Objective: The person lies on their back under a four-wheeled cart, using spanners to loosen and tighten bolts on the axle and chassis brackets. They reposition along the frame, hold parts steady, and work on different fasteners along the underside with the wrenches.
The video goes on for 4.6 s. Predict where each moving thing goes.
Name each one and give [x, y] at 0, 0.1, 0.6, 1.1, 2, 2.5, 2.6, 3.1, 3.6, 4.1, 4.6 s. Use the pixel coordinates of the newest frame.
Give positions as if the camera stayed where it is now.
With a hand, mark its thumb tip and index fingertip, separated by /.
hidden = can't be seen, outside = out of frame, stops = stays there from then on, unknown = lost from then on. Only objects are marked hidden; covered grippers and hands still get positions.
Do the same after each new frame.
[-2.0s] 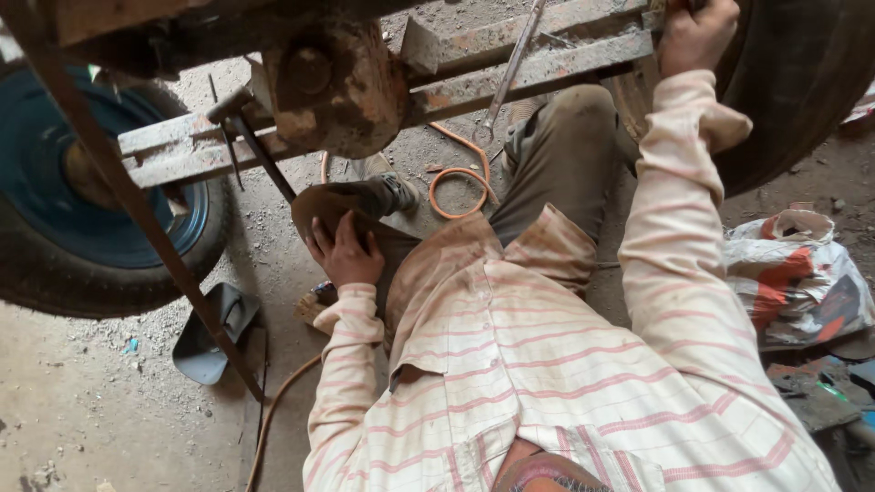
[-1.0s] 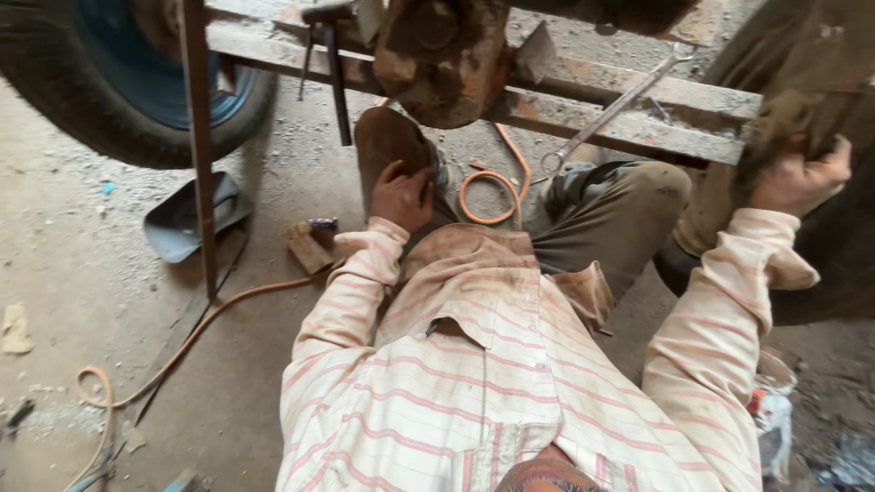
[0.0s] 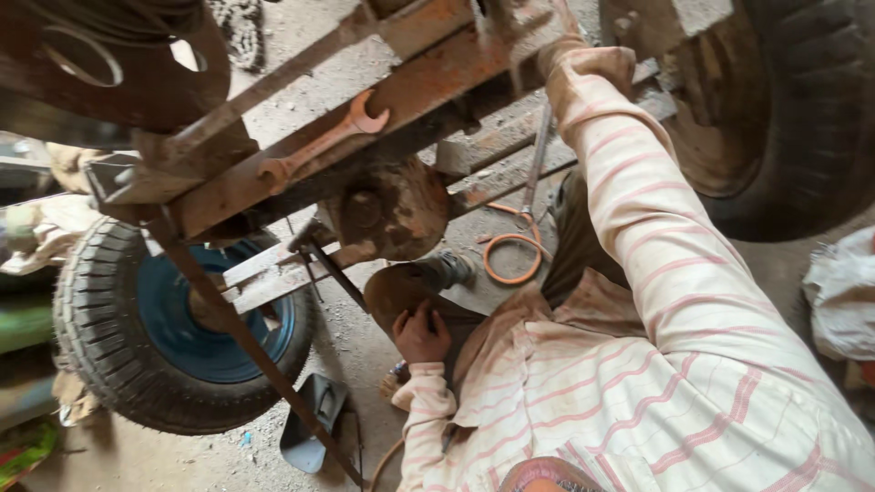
smaller silver open-ended spanner: [565, 19] [567, 16] [565, 78] [592, 154] [549, 137] [546, 133] [546, 132] [550, 127] [560, 134] [589, 128] [595, 120]
right hand: [554, 42]/[564, 35] [564, 49]/[573, 45] [570, 77]/[560, 79] [631, 187]/[620, 172] [598, 139]/[602, 134] [596, 133]/[599, 129] [597, 132]/[600, 128] [599, 122]/[603, 118] [618, 102]/[612, 110] [664, 107]/[643, 119] [689, 111]/[664, 111]

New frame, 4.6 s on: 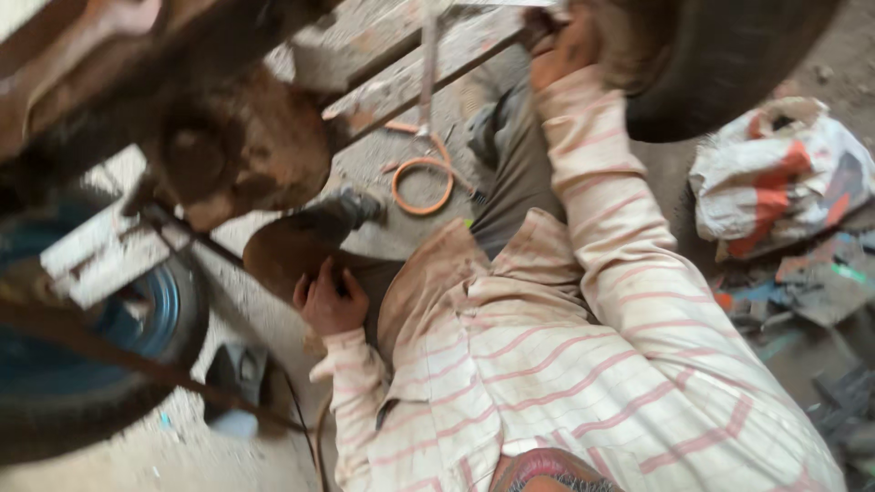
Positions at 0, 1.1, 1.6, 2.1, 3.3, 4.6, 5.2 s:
large open-ended spanner: [71, 55] [71, 55] [74, 38] [128, 109] [404, 61] outside outside
smaller silver open-ended spanner: [492, 3] outside outside outside outside stops
left hand: [344, 267]/[331, 257] [328, 265]/[323, 257] [157, 93]/[24, 27] [185, 104]/[169, 78] [315, 243]/[309, 225] [311, 237]/[303, 223] [313, 237]/[303, 221]
right hand: outside outside outside outside [475, 63]/[465, 67] outside outside

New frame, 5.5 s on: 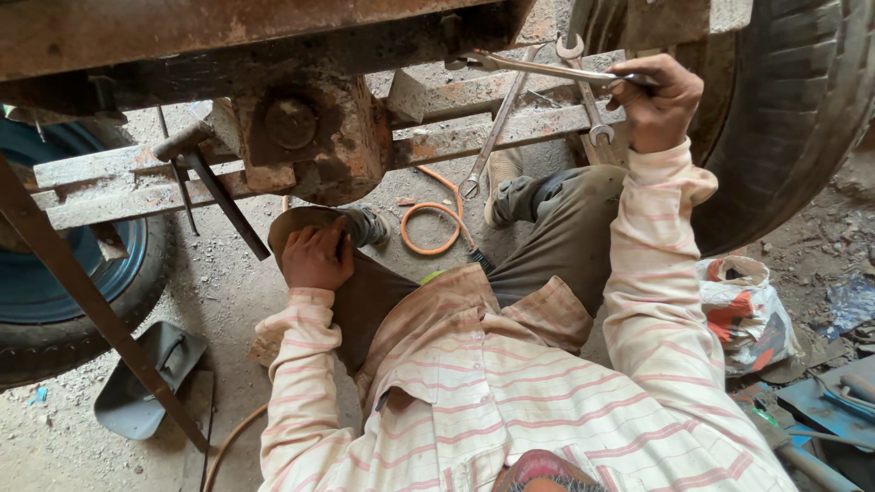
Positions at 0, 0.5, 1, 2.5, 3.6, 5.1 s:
large open-ended spanner: [554, 71] [557, 61] [553, 67] [582, 120] [550, 67] [545, 56]
left hand: [346, 235]/[343, 217] [345, 234]/[342, 215] [350, 230]/[345, 213] [342, 229]/[339, 215] [339, 234]/[337, 217] [456, 161]/[469, 133]
right hand: [610, 76]/[619, 67] [616, 57]/[622, 49] [613, 69]/[619, 58] [555, 124]/[564, 111] [635, 35]/[599, 61] [601, 41]/[573, 28]

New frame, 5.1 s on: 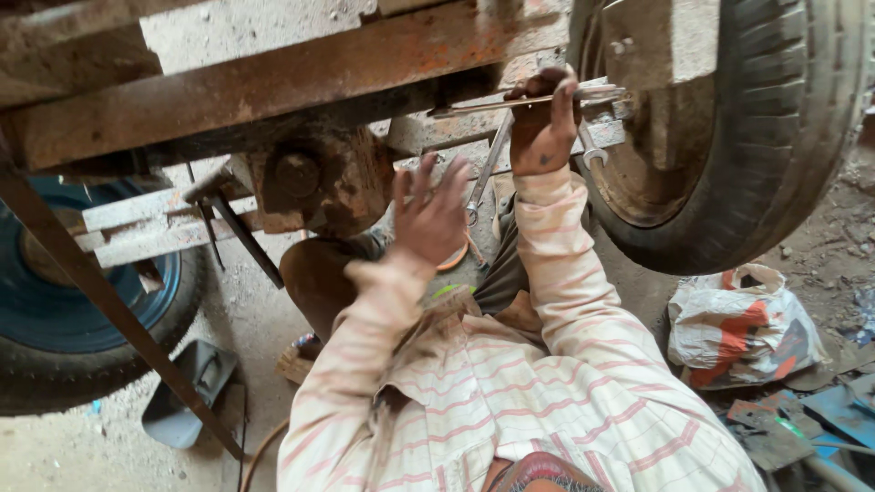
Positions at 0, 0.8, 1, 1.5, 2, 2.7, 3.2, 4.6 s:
large open-ended spanner: [526, 101] [565, 112] [570, 103] [577, 94] [571, 87] [414, 116] [355, 157] [362, 317]
left hand: [449, 199]/[459, 175] [533, 92]/[532, 104] [535, 88]/[534, 104] [532, 93]/[532, 105] [529, 88]/[532, 98] [459, 123]/[455, 102] [455, 133]/[450, 105] [375, 309]/[362, 312]
right hand: [576, 87]/[551, 74] [603, 117]/[573, 108] [618, 89]/[585, 83] [649, 77]/[599, 66] [652, 84]/[586, 35] [391, 130]/[390, 113] [322, 176]/[313, 158] [655, 115]/[654, 111]

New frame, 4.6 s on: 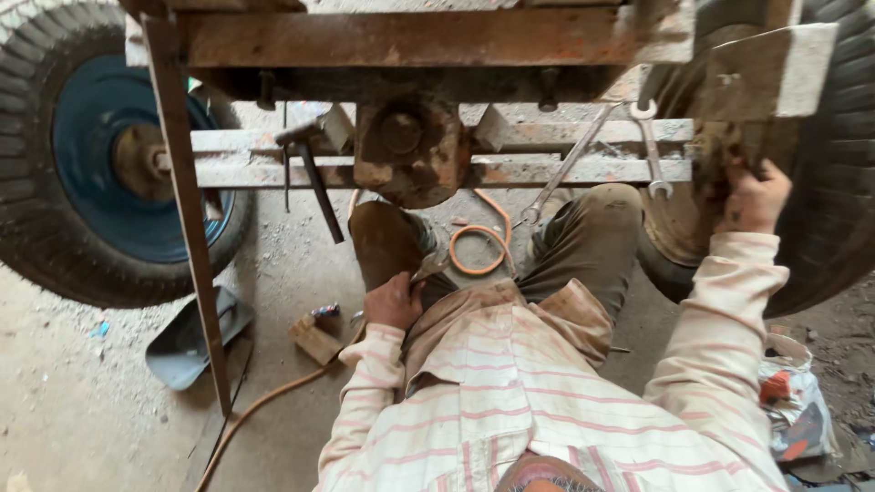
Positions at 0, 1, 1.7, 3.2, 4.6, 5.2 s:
large open-ended spanner: [407, 287] [404, 286] [412, 283] [394, 279] [495, 141] [557, 77]
left hand: [422, 283]/[409, 283] [419, 282]/[408, 275] [420, 288]/[410, 276] [406, 274]/[396, 271] [488, 152]/[489, 131] [532, 73]/[555, 78]
right hand: [732, 158]/[731, 154] [711, 158]/[701, 160] [729, 149]/[738, 144] [787, 147]/[747, 133] [826, 216]/[840, 156] [816, 220]/[811, 157]

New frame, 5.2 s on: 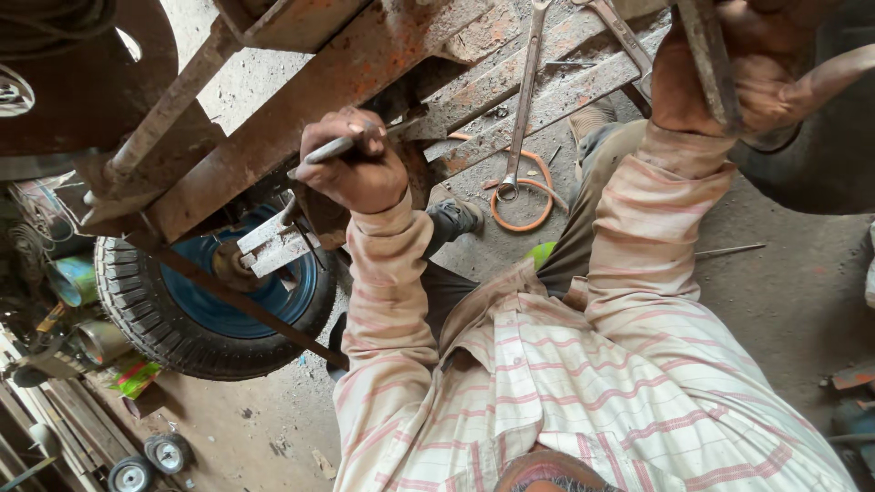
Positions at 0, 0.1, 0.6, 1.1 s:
left hand: [303, 175]/[355, 134] [314, 160]/[354, 122] [294, 175]/[345, 132] [282, 180]/[337, 136]
right hand: [871, 75]/outside [872, 75]/[787, 0] [868, 74]/outside [862, 71]/outside

